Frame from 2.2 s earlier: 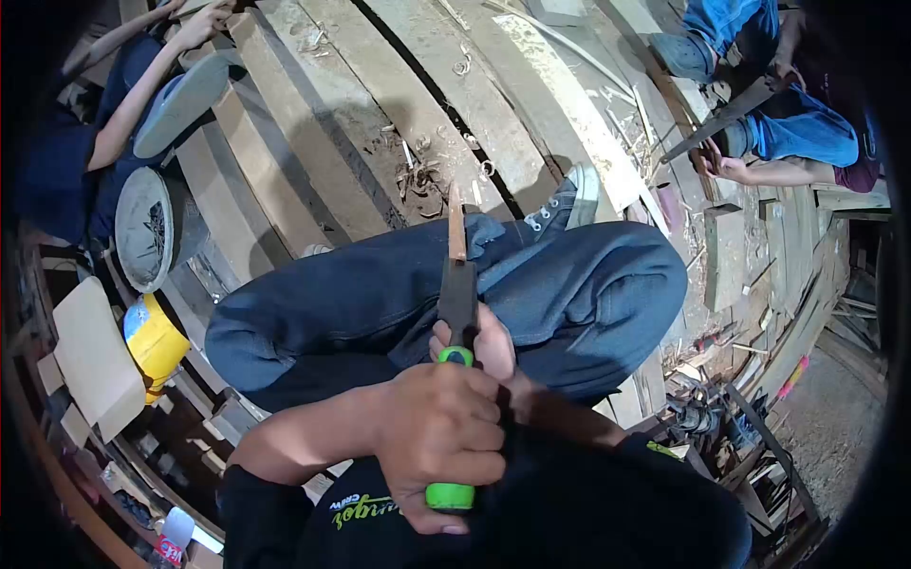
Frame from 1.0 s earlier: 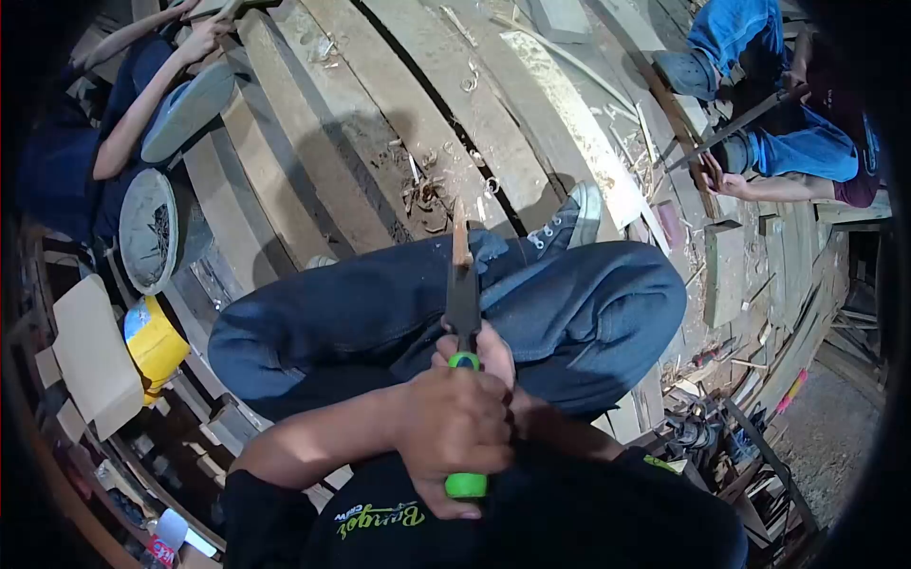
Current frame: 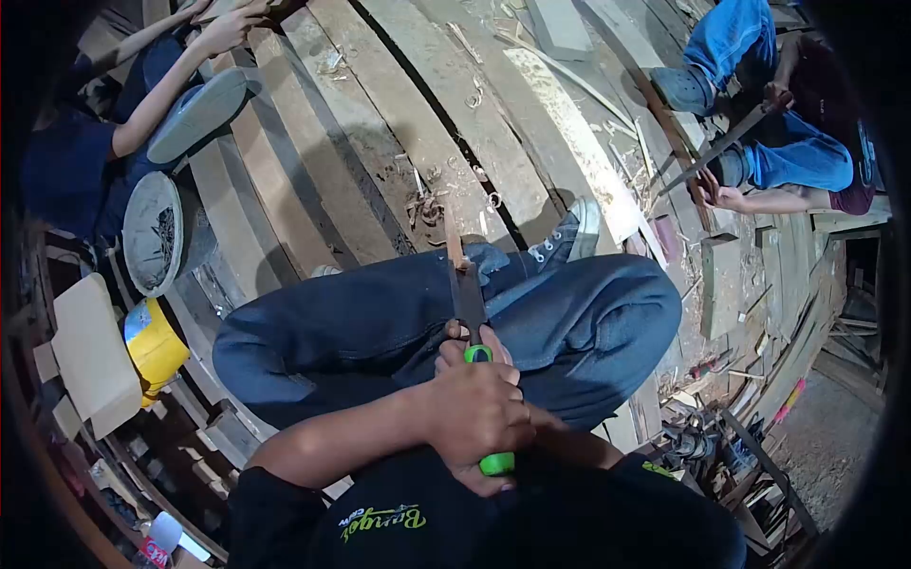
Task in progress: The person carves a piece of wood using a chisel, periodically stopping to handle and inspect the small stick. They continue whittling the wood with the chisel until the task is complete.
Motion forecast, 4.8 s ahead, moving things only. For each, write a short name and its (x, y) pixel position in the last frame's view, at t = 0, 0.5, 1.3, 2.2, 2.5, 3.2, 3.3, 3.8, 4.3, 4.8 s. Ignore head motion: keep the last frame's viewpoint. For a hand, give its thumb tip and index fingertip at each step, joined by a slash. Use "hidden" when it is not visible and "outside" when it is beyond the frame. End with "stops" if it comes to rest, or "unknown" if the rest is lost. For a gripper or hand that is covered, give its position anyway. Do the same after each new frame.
green-handled chisel: (478, 354) (474, 354) (465, 337) (449, 362) (468, 289) (471, 302) (470, 316) (469, 311) (455, 327) (467, 280)
small wooden stick: (455, 253) (457, 258) (454, 257) (455, 295) (451, 299) (450, 242) (451, 245) (452, 240) (451, 284) (458, 245)
left hand: (499, 484)/(513, 441) (502, 497)/(516, 449) (491, 486)/(493, 437) (450, 520)/(458, 461) (432, 427)/(447, 357) (479, 440)/(480, 391) (490, 455)/(487, 404) (494, 450)/(487, 405) (491, 470)/(489, 421) (496, 386)/(485, 349)
right hand: (446, 360)/(452, 344) (482, 329)/(459, 349) (482, 354)/(456, 364) (454, 326)/(438, 351) (450, 339)/(433, 336) (441, 339)/(425, 341) (447, 336)/(430, 340) (455, 338)/(436, 339) stops

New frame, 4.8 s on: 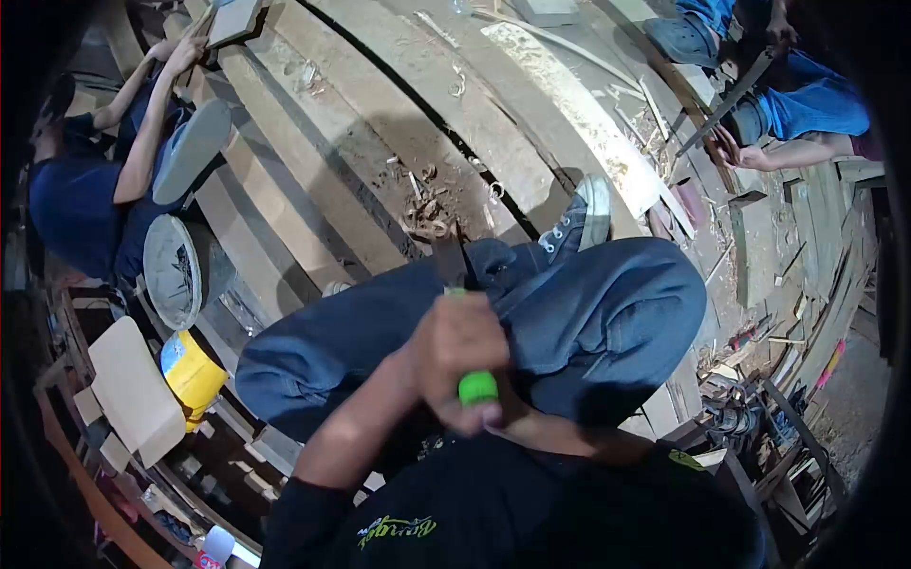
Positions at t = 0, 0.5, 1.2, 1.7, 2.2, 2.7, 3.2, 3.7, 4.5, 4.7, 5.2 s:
green-handled chisel: (458, 293) (451, 358) (467, 346) (430, 343) (318, 245) (359, 260) (383, 252) (270, 256) (418, 334) (423, 316) (429, 306)
small wooden stick: (461, 245) (458, 256) (458, 250) (460, 280) (452, 233) (437, 117) (443, 164) (459, 226) (454, 234) (453, 227) (446, 219)
left hand: (496, 403)/(486, 362) (479, 505)/(489, 448) (501, 486)/(498, 441) (468, 483)/(478, 426) (380, 228)/(359, 207) (407, 255)/(403, 233) (418, 245)/(391, 230) (304, 233)/(313, 227) (454, 493)/(459, 433) (467, 480)/(467, 413) (479, 457)/(467, 409)
right hand: (470, 341)/(453, 342) (468, 341)/(451, 343) (470, 341)/(458, 345) (480, 318)/(470, 344) (455, 360)/(433, 369) (423, 292)/(438, 254) (457, 112)/(460, 75) (482, 265)/(507, 257) (480, 309)/(494, 291) (482, 314)/(493, 288) (469, 303)/(495, 290)

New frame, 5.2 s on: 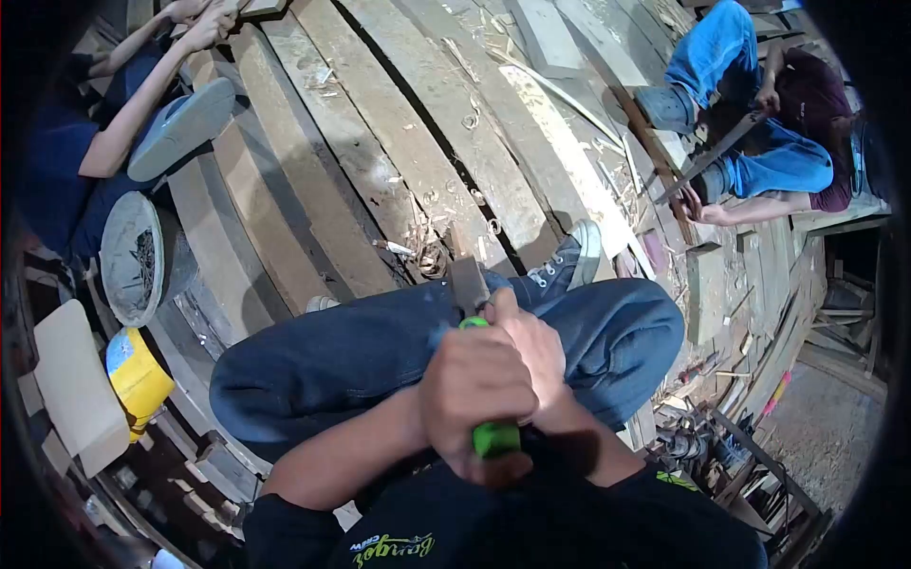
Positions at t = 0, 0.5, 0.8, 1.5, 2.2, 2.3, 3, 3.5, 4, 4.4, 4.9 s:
green-handled chisel: (474, 324) (474, 303) (472, 289) (473, 301) (477, 324) (493, 362) (481, 343) (480, 331) (470, 304) (382, 355) (475, 317)
small wooden stick: (461, 245) (457, 239) (452, 231) (457, 236) (452, 227) (451, 226) hidden hidden (465, 254) stops
left hand: (524, 467)/(514, 422) (525, 439)/(514, 395) (533, 413)/(508, 374) (524, 409)/(508, 376) (514, 356)/(491, 334) (525, 373)/(504, 347) (521, 371)/(501, 349) (515, 345)/(492, 326) (541, 449)/(523, 414) (383, 435)/(426, 369) (532, 501)/(524, 448)
right hand: (476, 328)/(501, 317) (472, 336)/(498, 317) (469, 331)/(488, 313) (485, 333)/(500, 310) (483, 333)/(499, 308) (485, 336)/(497, 308) (475, 338)/(476, 304) (484, 343)/(481, 309) (484, 325)/(495, 311) (485, 304)/(504, 291) (487, 318)/(515, 292)

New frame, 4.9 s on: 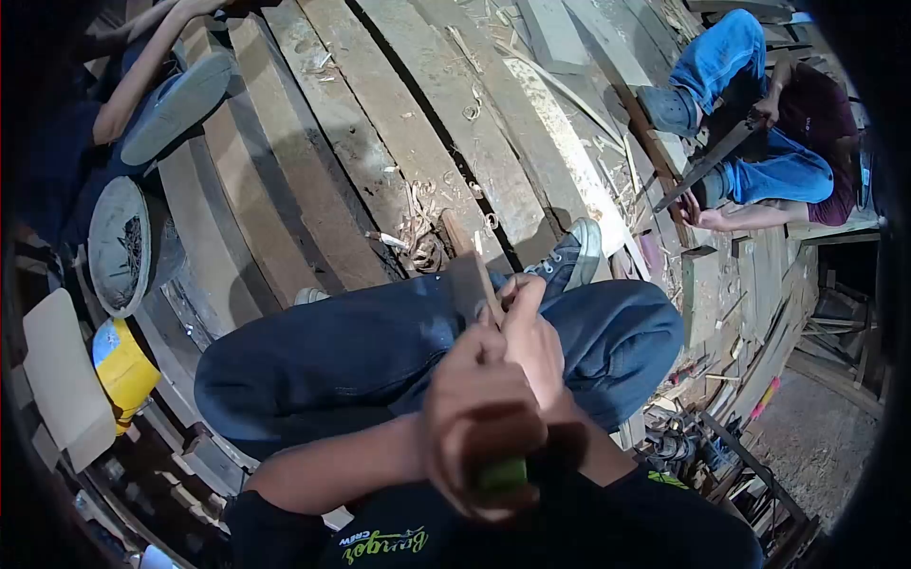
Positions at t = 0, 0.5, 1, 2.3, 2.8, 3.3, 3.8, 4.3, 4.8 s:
green-handled chisel: (477, 319) (486, 375) (490, 365) (496, 365) (483, 283) (494, 384) (499, 381) (496, 383) (480, 322)
small wooden stick: (464, 249) (473, 250) (473, 248) (451, 214) (467, 231) (461, 219) stops
left hand: (533, 511)/(526, 456) (515, 548)/(525, 493) (528, 529)/(524, 468) (529, 402)/(503, 369) (529, 464)/(504, 412) (531, 420)/(510, 384) (539, 412)/(517, 374) (529, 391)/(508, 359) (517, 350)/(498, 330)
right hand: (484, 316)/(514, 291) (491, 322)/(511, 287) (493, 323)/(521, 273) (466, 341)/(498, 285) (478, 329)/(502, 297) (468, 343)/(486, 311) (464, 351)/(472, 323) (474, 346)/(474, 312) (483, 336)/(489, 304)

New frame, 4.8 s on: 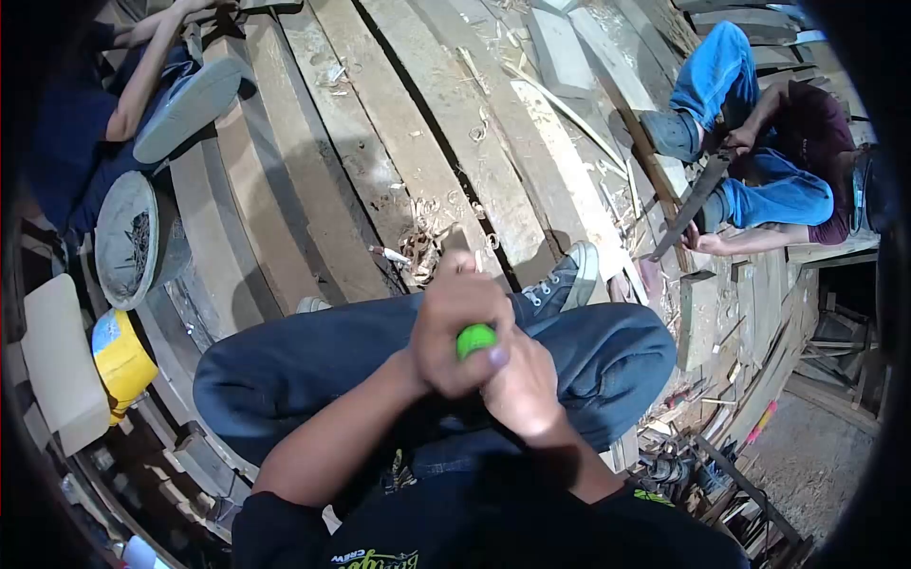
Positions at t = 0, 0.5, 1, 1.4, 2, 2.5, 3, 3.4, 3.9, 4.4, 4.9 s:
green-handled chisel: (474, 337) (486, 369) (484, 371) (486, 345) (482, 321) (461, 314) (467, 306) (468, 320) (470, 316) (484, 353) (480, 363)
small wooden stick: (460, 233) (458, 231) (458, 231) (462, 241) (468, 255) (473, 267) (462, 246) (465, 246) (462, 243) (458, 235) (454, 227)
left hand: (508, 365)/(491, 346) (519, 392)/(496, 364) (516, 382)/(497, 359) (514, 368)/(496, 347) (516, 349)/(497, 332) (532, 462)/(514, 425) (523, 463)/(500, 431) (516, 447)/(501, 414) (525, 428)/(503, 405) (510, 383)/(496, 362) (511, 382)/(492, 360)
right hand: (478, 352)/(485, 321) (463, 369)/(467, 340) (477, 362)/(481, 335) (466, 364)/(472, 344) (474, 359)/(480, 347) (474, 341)/(493, 329) (444, 337)/(475, 338) (462, 361)/(481, 337) (466, 363)/(473, 346) (460, 360)/(482, 330) (463, 362)/(480, 342)

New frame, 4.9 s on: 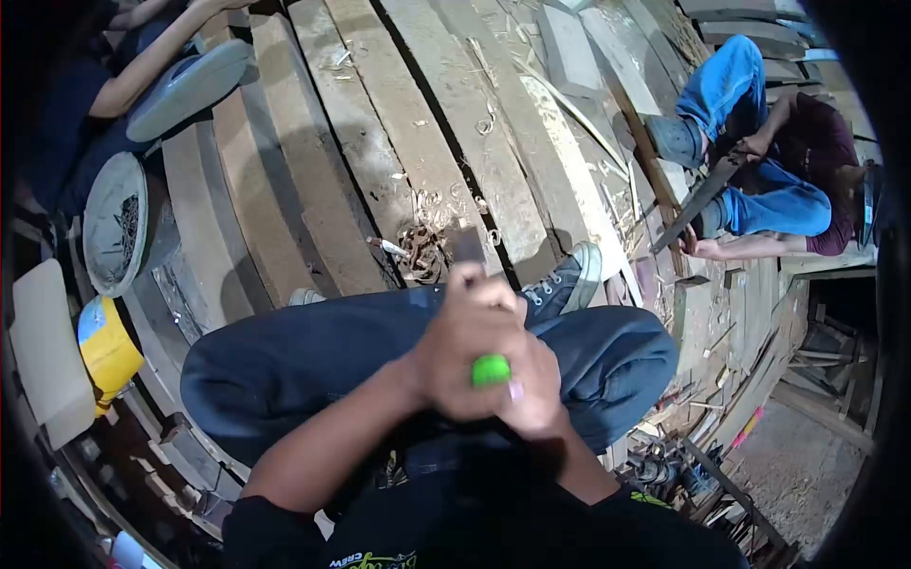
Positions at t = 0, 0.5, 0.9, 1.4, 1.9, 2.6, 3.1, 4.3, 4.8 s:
green-handled chisel: (488, 366) (500, 393) (494, 343) (502, 388) (509, 359) (497, 337) (492, 338) (502, 412) (498, 360)
left hand: (520, 386)/(500, 362) (526, 401)/(508, 373) (526, 374)/(507, 354) (528, 386)/(508, 365) (536, 384)/(513, 362) (527, 367)/(505, 346) (524, 365)/(503, 345) (537, 430)/(519, 400) (530, 406)/(511, 383)

